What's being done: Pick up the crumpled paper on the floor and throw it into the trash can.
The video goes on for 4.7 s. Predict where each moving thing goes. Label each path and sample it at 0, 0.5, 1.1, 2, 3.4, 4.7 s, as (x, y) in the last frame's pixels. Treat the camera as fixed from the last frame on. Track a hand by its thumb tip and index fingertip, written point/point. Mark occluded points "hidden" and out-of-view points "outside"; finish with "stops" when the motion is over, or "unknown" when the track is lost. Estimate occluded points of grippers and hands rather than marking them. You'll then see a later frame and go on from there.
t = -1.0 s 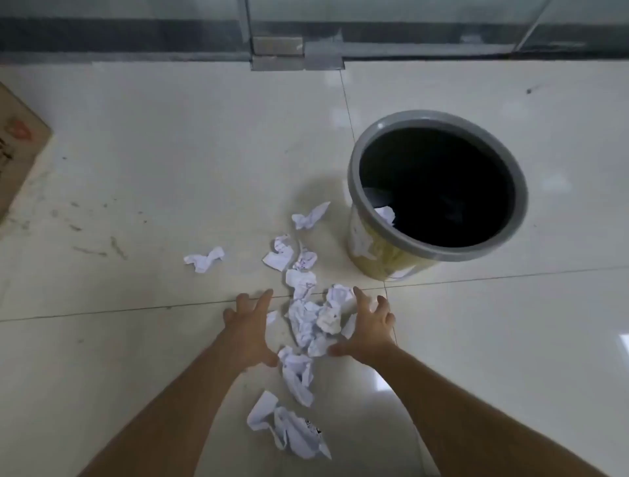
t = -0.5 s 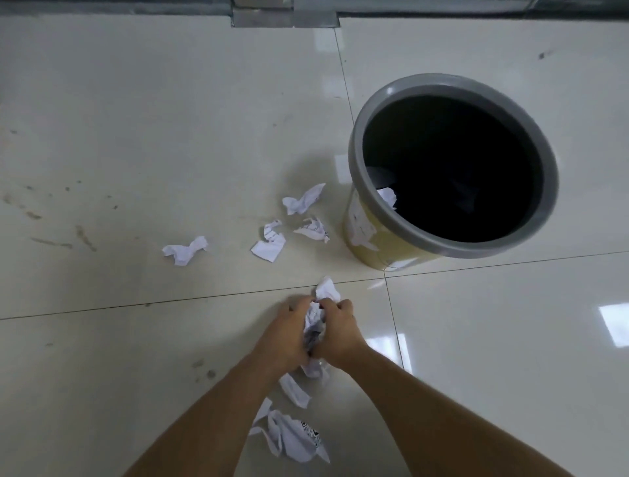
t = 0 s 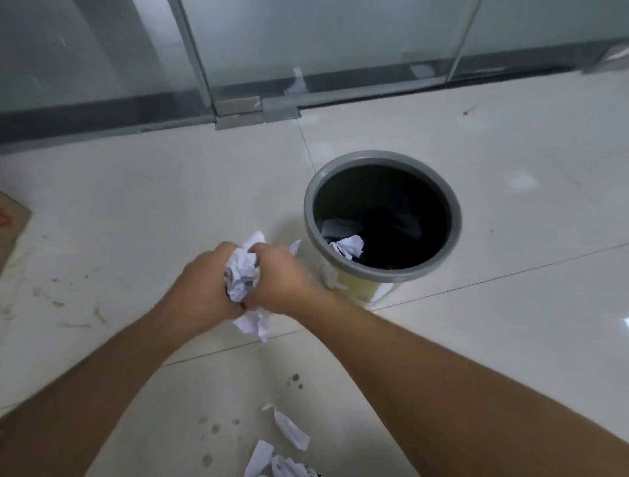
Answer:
large bunch of crumpled white paper: (243, 277) (384, 181) (362, 253) (362, 253) hidden hidden
crumpled white paper with black print: (281, 463) (281, 463) (281, 463) (254, 316) hidden hidden
bunch of small crumpled white paper scraps: (294, 248) (294, 248) (294, 248) (294, 248) (294, 248) (378, 154)
left hand: (248, 315)/(242, 270) (380, 225)/(377, 167) (221, 303)/(215, 244) (265, 324)/(258, 300) (227, 337)/(212, 283) (359, 181)/(364, 178)
right hand: (238, 290)/(246, 262) (382, 211)/(383, 173) (246, 302)/(262, 236) (273, 313)/(271, 293) (289, 288)/(277, 243) (372, 170)/(377, 158)

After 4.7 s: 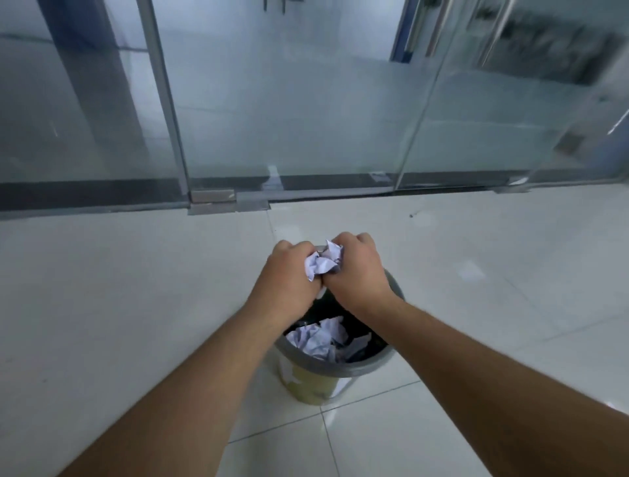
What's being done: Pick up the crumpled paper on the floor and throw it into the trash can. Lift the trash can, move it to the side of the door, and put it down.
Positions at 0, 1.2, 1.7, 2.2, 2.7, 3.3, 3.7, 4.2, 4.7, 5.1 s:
yellow trash can with gray rim: (332, 344) (337, 319) (319, 84) hidden hidden hidden hidden hidden outside outside
left hand: (313, 276)/(316, 275) (278, 300)/(283, 291) outside/(164, 15) unknown
right hand: (325, 267)/(328, 258) (397, 303)/(397, 305) (469, 77)/(450, 88) unknown

